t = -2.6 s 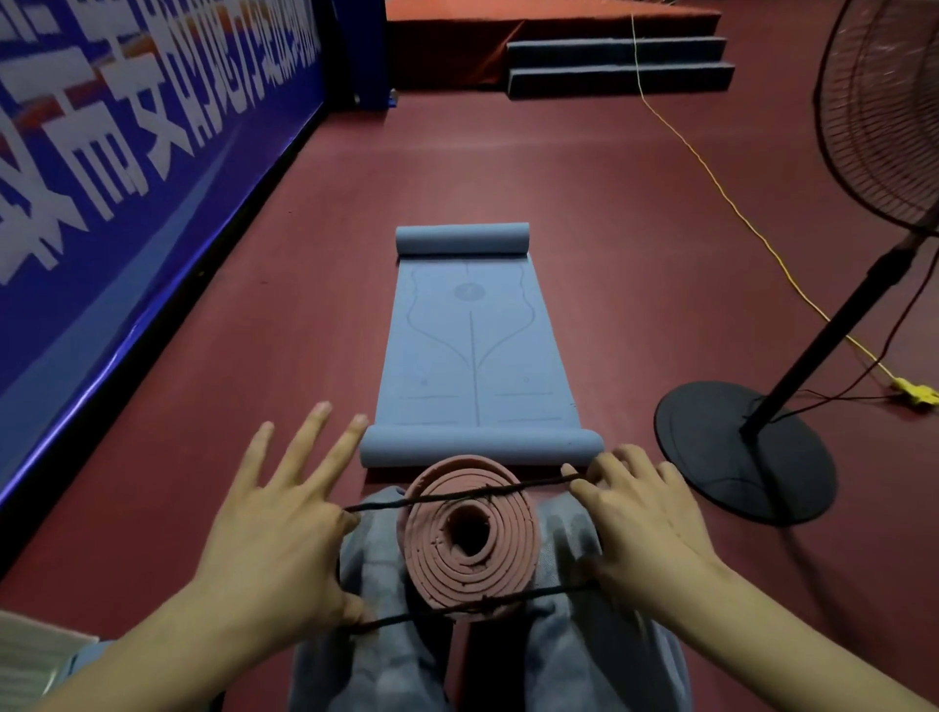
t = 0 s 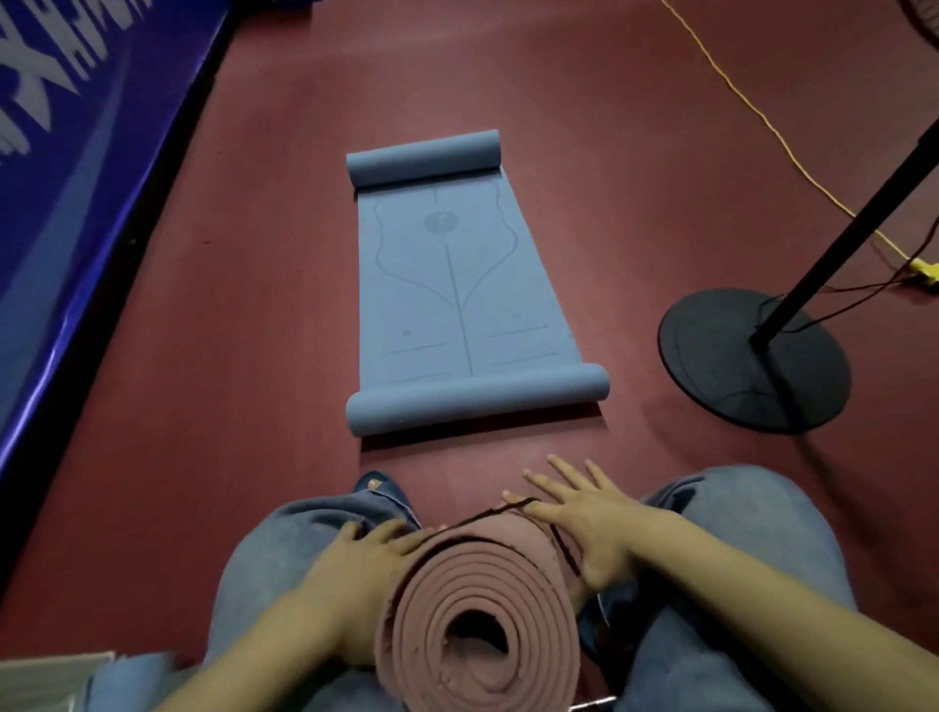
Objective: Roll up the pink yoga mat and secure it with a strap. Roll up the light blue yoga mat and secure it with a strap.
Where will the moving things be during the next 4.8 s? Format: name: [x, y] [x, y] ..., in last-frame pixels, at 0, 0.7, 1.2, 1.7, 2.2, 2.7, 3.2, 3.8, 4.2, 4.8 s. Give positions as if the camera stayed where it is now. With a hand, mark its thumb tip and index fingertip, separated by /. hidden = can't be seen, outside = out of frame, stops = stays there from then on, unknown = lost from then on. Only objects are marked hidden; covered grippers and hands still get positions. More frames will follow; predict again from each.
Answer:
pink yoga mat: [478, 624] [478, 624] [478, 624] [527, 491] [521, 466] [434, 397] [90, 474] outside outside outside
black elastic strap: [491, 511] [515, 511] [519, 520] [523, 530] [525, 521] [452, 465] [164, 583] outside outside hidden
left hand: [441, 644]/[469, 542] [494, 498]/[486, 448] unknown
right hand: [573, 623]/[506, 493] [571, 480]/[550, 443] [606, 522]/[589, 458] [567, 543]/[564, 447] [555, 520]/[547, 455] [519, 487]/[513, 412] [508, 514]/[504, 437] [493, 567]/[484, 495] [501, 576]/[503, 522] [514, 447]/[528, 432]

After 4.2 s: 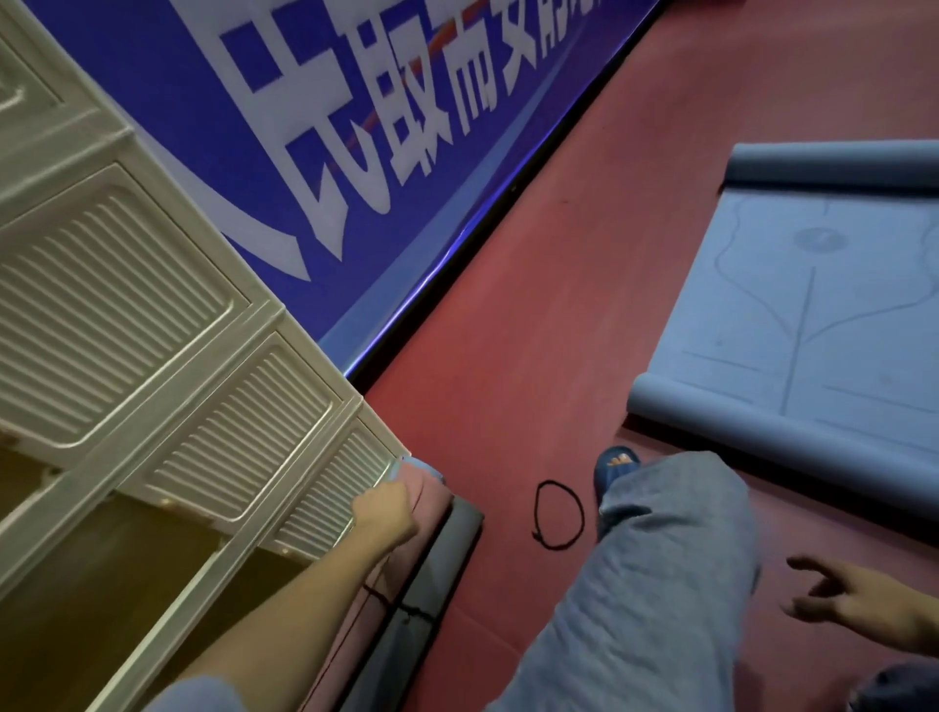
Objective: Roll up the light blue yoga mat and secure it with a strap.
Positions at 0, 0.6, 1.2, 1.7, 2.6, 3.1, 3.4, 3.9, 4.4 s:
pink yoga mat: [379, 587] outside stops
black elastic strap: [377, 596] hidden hidden hidden hidden outside stops
light blue yoga mat: [804, 308] [804, 308] [823, 314] [861, 299] [840, 531] outside outside outside outside
left hand: [403, 519]/[407, 516] [737, 442]/[728, 428] [721, 442]/[738, 405] [772, 375]/[772, 379] [613, 584]/[612, 585] outside outside outside outside
right hand: [793, 611]/[791, 572] [848, 510]/[872, 507] [796, 434]/[804, 436] [887, 464]/outside outside outside outside outside outside

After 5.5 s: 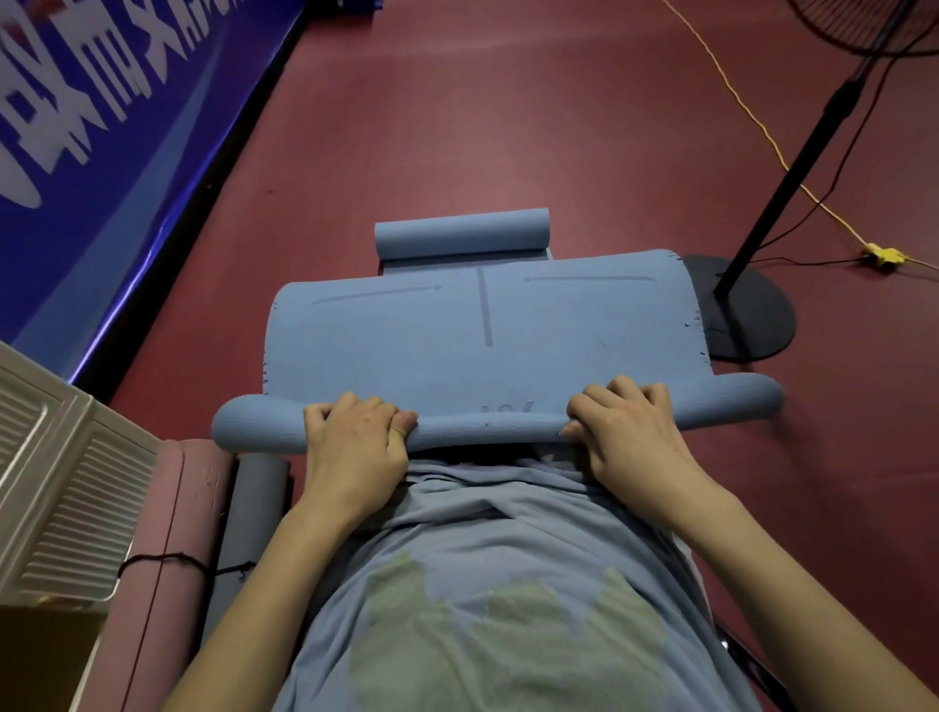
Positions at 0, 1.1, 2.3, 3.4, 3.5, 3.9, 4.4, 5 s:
left hand: [401, 409]/[397, 441] [407, 428]/[395, 429] [402, 391]/[390, 420] [435, 452]/[391, 427] [430, 436]/[394, 419] [422, 408]/[389, 405] [418, 396]/[388, 399] [441, 409]/[393, 387]
right hand: [573, 418]/[585, 433] [549, 458]/[579, 437] [565, 392]/[566, 411] [554, 396]/[567, 406] [549, 381]/[563, 397] [540, 369]/[559, 376] [532, 394]/[560, 366] [533, 351]/[557, 351]

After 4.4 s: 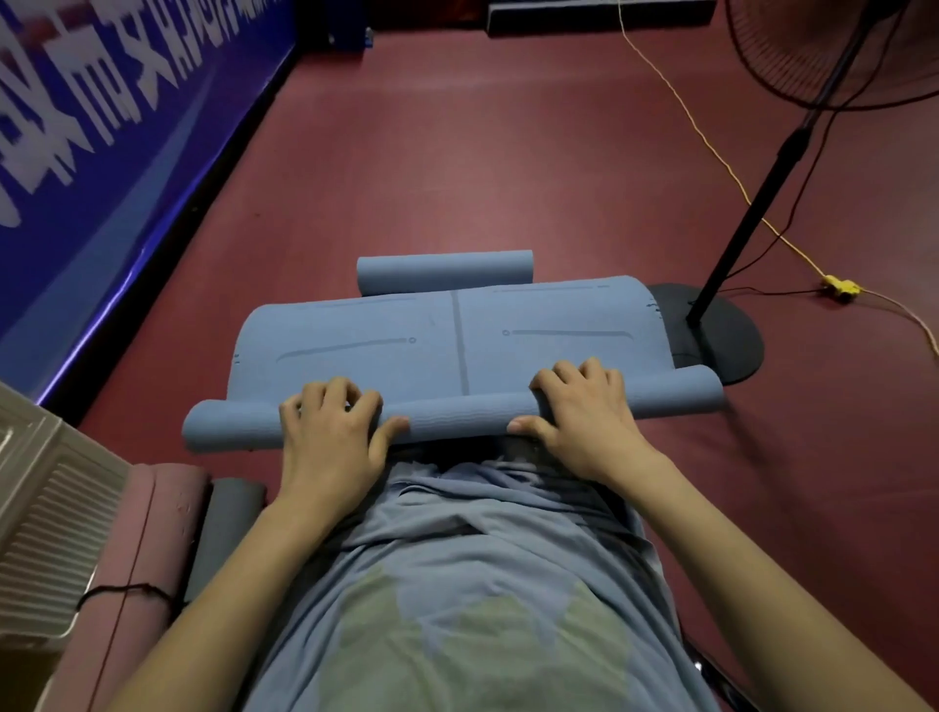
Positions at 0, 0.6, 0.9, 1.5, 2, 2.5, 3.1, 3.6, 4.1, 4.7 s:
light blue yoga mat: [461, 357] [462, 351] [462, 343] [459, 384] [458, 374] [458, 369] [459, 364] [456, 353] [462, 396] [461, 384]
left hand: [397, 417]/[368, 420] [420, 430]/[373, 408] [408, 390]/[376, 387] [395, 456]/[368, 437] [398, 409]/[376, 424] [399, 461]/[370, 410] [400, 445]/[383, 402] [431, 427]/[391, 381] [442, 497]/[393, 459] [426, 444]/[404, 432]
right hand: [508, 415]/[536, 388] [509, 373]/[533, 373] [516, 361]/[533, 378] [533, 455]/[535, 434] [515, 407]/[529, 409] [508, 383]/[524, 391] [522, 402]/[523, 379] [490, 392]/[530, 375] [521, 471]/[545, 440] [518, 425]/[533, 420]

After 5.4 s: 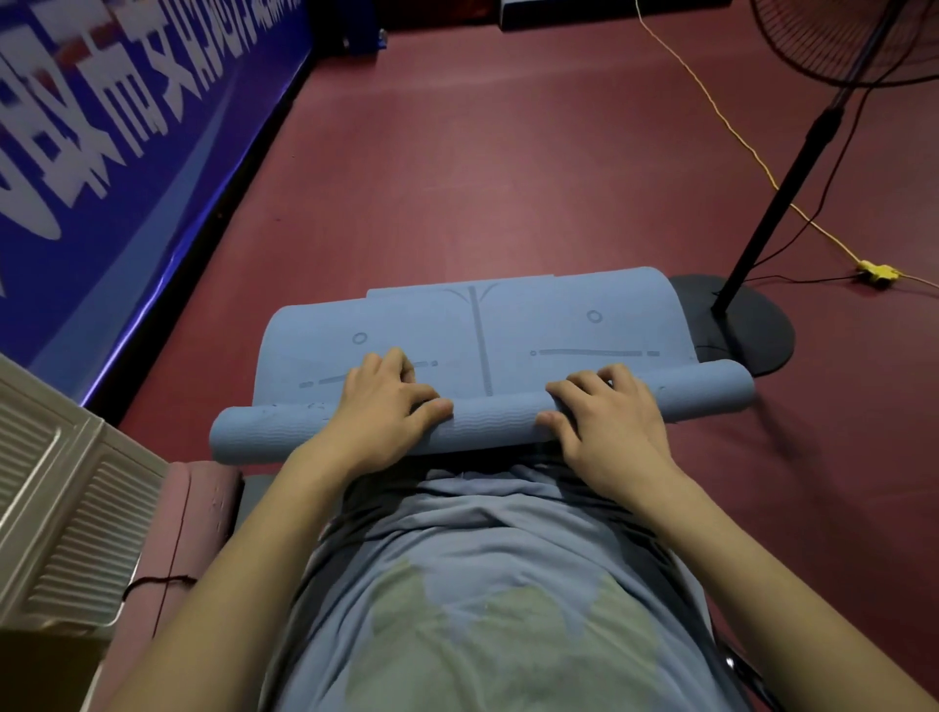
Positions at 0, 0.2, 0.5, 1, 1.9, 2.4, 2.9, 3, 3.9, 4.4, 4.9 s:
light blue yoga mat: [483, 370] [481, 371] [481, 367] [483, 362] [477, 353] [478, 352] [476, 346] [476, 343] [481, 374] [480, 370] [478, 362]
left hand: [448, 400]/[443, 409] [446, 410]/[426, 407] [457, 436]/[419, 405] [448, 410]/[422, 399] [433, 372]/[426, 384] [457, 413]/[419, 371] [458, 420]/[425, 360] [462, 412]/[429, 357] [436, 462]/[426, 419] [435, 456]/[426, 399] [439, 438]/[428, 382]
right hand: [544, 410]/[558, 406] [540, 401]/[548, 392] [536, 377]/[536, 364] [535, 375]/[556, 382] [524, 374]/[541, 362] [524, 364]/[539, 351] [520, 338]/[543, 354] [520, 337]/[539, 353] [530, 416]/[555, 413] [525, 395]/[546, 390] [518, 369]/[538, 376]

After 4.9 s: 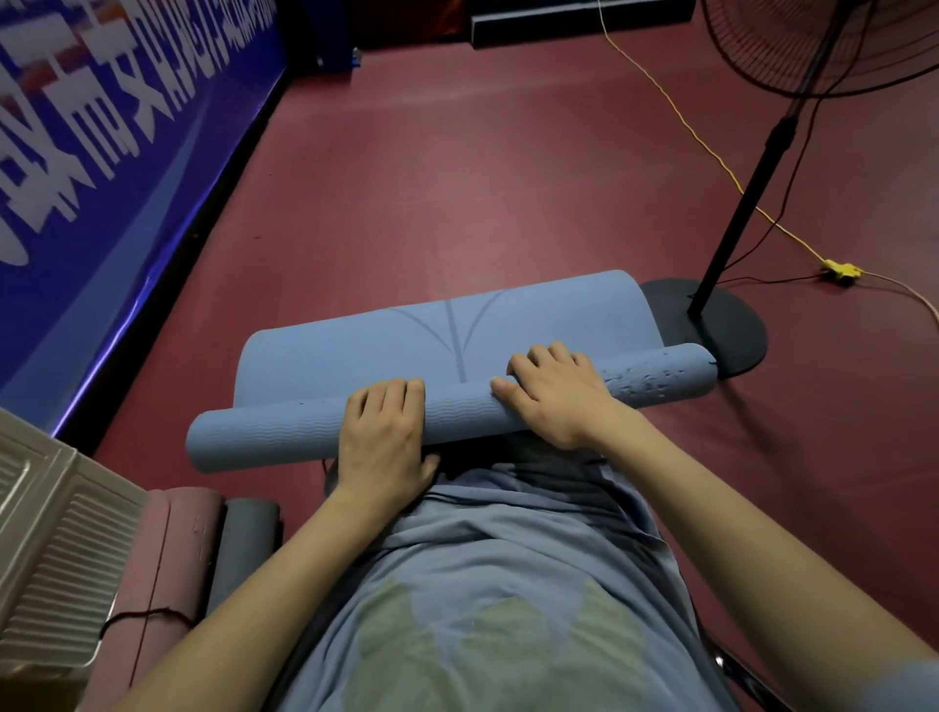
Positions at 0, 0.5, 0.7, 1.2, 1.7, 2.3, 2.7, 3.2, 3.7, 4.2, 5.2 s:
light blue yoga mat: [459, 374] [459, 362] [457, 361] [463, 420] [462, 413] [453, 399] [453, 391] [472, 379] [481, 388] [496, 437] [486, 415]
left hand: [424, 452]/[411, 397] [431, 430]/[418, 379] [423, 430]/[415, 382] [422, 511]/[414, 464] [425, 513]/[416, 463] [438, 491]/[409, 430] [422, 487]/[408, 418] [439, 452]/[435, 396] [444, 471]/[439, 419] [456, 546]/[456, 481] [453, 497]/[438, 453]
right hand: [499, 380]/[519, 386] [490, 339]/[520, 366] [488, 334]/[523, 366] [505, 427]/[536, 452] [504, 474]/[526, 434] [481, 422]/[507, 404] [475, 400]/[504, 397] [485, 387]/[527, 381] [542, 438]/[541, 391] [574, 515]/[564, 472] [544, 505]/[538, 425]

